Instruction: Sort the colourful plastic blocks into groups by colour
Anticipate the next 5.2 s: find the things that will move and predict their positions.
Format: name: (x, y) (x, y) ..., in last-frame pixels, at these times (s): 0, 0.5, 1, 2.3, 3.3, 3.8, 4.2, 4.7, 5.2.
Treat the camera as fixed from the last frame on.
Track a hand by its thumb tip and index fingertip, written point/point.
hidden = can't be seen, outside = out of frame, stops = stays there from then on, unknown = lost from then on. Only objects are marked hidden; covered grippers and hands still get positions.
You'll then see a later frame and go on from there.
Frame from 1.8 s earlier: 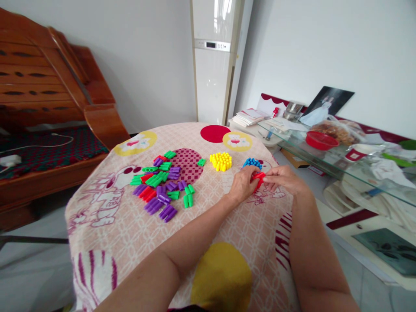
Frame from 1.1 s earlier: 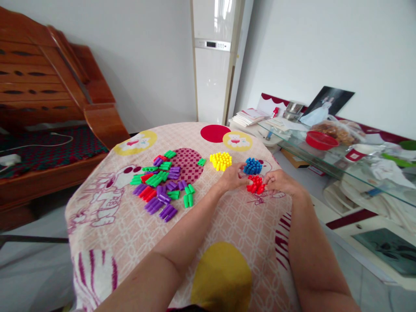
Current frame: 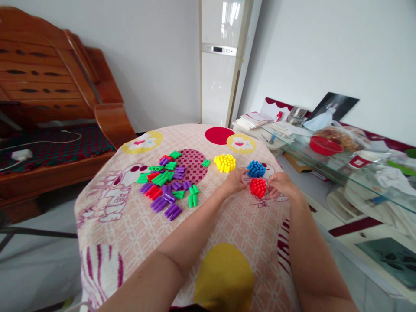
red plastic block: (153, 176) (153, 176) hidden (251, 184) hidden hidden hidden hidden hidden
red plastic block: (164, 159) (164, 159) (164, 159) (164, 159) (199, 154) (247, 190) (246, 187) (250, 186) (250, 189)
left hand: (245, 185)/(250, 172) (204, 165)/(205, 159) (159, 174)/(159, 169) (242, 181)/(244, 177) (196, 148)/(197, 145) (247, 182)/(245, 187) (250, 195)/(246, 181) (252, 196)/(251, 179) (213, 176)/(214, 170)

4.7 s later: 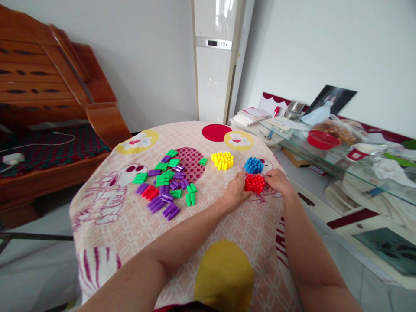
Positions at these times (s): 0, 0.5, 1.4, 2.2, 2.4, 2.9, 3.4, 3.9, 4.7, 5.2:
red plastic block: (150, 192) (150, 192) (199, 171) (254, 193) (245, 200) (251, 193) (254, 191) (250, 189) hidden hidden
left hand: (250, 192)/(249, 176) (210, 174)/(211, 168) (197, 169)/(200, 167) (249, 196)/(254, 194) (244, 200)/(246, 197) (248, 196)/(248, 194) (253, 196)/(251, 194) (250, 196)/(246, 186) (225, 178)/(224, 170) (176, 155)/(175, 148)
right hand: (264, 179)/(262, 184) (265, 179)/(263, 184) (264, 178)/(262, 184) (264, 178)/(262, 183) (265, 179)/(262, 184) (264, 179)/(261, 184) (264, 179)/(262, 184) (266, 181)/(262, 184) (246, 173)/(240, 171) (215, 194)/(216, 198)

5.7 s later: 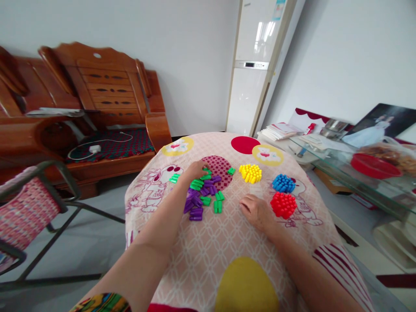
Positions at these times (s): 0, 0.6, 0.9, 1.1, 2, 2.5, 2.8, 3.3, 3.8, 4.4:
small green plastic block: (231, 171) (228, 179) (222, 183) stops
green plastic block: hidden hidden hidden (191, 178) (244, 190) (251, 186) (251, 187) (253, 187) (252, 188) (253, 191)
green plastic block: (205, 178) (205, 178) (205, 178) (205, 178) (205, 178) (208, 180) (209, 177) (246, 189) (248, 188) (250, 190)
left hand: (204, 173)/(209, 170) (226, 182)/(231, 182) (199, 171)/(202, 169) (187, 182)/(192, 178) (234, 186)/(241, 182) (206, 184)/(206, 181) (209, 178)/(208, 178) (245, 193)/(248, 192) (249, 195)/(251, 184) (227, 184)/(230, 175)
right hand: (241, 204)/(241, 210) (242, 203)/(241, 208) (242, 202)/(240, 208) (242, 202)/(240, 208) (247, 193)/(246, 193) (251, 189)/(252, 191) (252, 192)/(251, 193) (252, 190)/(253, 195) (253, 192)/(252, 195) (258, 194)/(254, 193)

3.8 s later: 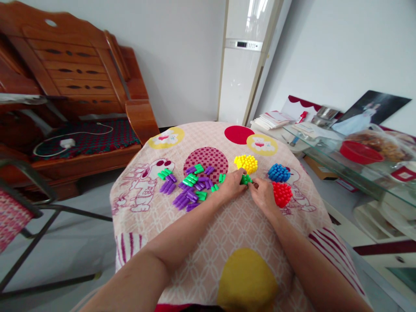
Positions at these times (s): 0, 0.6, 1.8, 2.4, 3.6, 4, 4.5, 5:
green plastic block: (199, 168) (199, 168) (199, 168) (199, 168) (216, 163) (246, 178) (248, 177) (253, 174)
green plastic block: (191, 170) hidden (232, 177) (243, 181) (242, 182) hidden hidden hidden
left hand: (245, 186)/(247, 175) (223, 177)/(225, 168) (226, 176)/(227, 175) (236, 183)/(243, 178) (215, 169)/(218, 160) (242, 183)/(248, 173) (239, 182)/(247, 172) (222, 175)/(227, 162)
right hand: (249, 184)/(249, 187) (254, 185)/(250, 184) (254, 186)/(249, 184) (255, 186)/(249, 183) (255, 187)/(248, 184) (254, 180)/(254, 190) (252, 180)/(255, 190) (257, 176)/(256, 187)

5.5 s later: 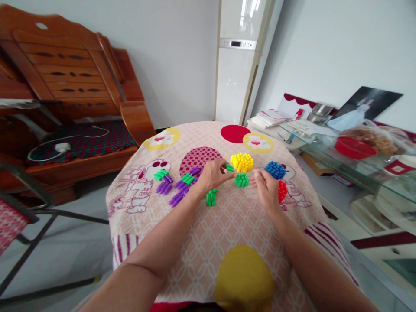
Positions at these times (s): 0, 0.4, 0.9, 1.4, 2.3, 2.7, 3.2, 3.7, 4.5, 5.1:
green plastic block: (229, 168) (235, 179) (236, 179) (235, 181) hidden hidden hidden hidden hidden hidden
green plastic block: (187, 179) (187, 179) (187, 179) (188, 180) (232, 178) (236, 175) (237, 180) (243, 183) (239, 182) hidden
green plastic block: (212, 188) (212, 188) (212, 188) (212, 188) (212, 188) (212, 188) (212, 188) (212, 188) (212, 188) (212, 179)
small purple plastic block: hidden hidden hidden hidden (230, 187) (237, 191) (220, 195) stops
left hand: (236, 176)/(230, 171) (238, 187)/(232, 181) (236, 187)/(236, 177) (187, 178)/(187, 177) (229, 177)/(230, 175) (234, 172)/(229, 168) (237, 178)/(237, 177) (243, 187)/(243, 184) (207, 188)/(216, 188) (208, 181)/(212, 180)
right hand: (256, 173)/(251, 175) (252, 175)/(248, 172) (250, 176)/(245, 173) (251, 175)/(246, 173) (254, 176)/(249, 175) (238, 192)/(239, 194) (258, 174)/(255, 174) stops

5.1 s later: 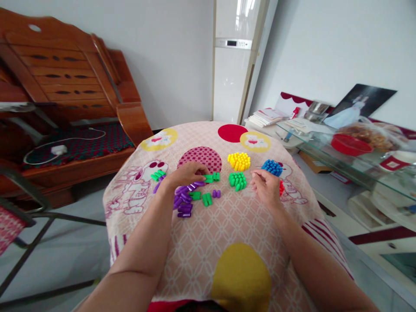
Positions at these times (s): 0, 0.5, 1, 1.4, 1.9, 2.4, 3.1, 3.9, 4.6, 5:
green plastic block: (209, 179) (235, 185) (240, 175) (231, 180) (234, 182) (233, 183) hidden hidden hidden hidden
green plastic block: (158, 175) (158, 175) (158, 175) (158, 175) (158, 175) (175, 169) (198, 161) (233, 174) stops
left hand: (204, 180)/(209, 180) (229, 188)/(233, 187) (236, 179)/(236, 175) (225, 179)/(229, 179) (231, 187)/(232, 184) (179, 164)/(175, 162) (196, 161)/(198, 156) (228, 173)/(237, 171) (207, 202)/(211, 198) (202, 197)/(207, 195)
right hand: (253, 174)/(250, 174) (239, 185)/(239, 184) (244, 178)/(243, 176) (254, 172)/(252, 171) (248, 178)/(244, 177) stops

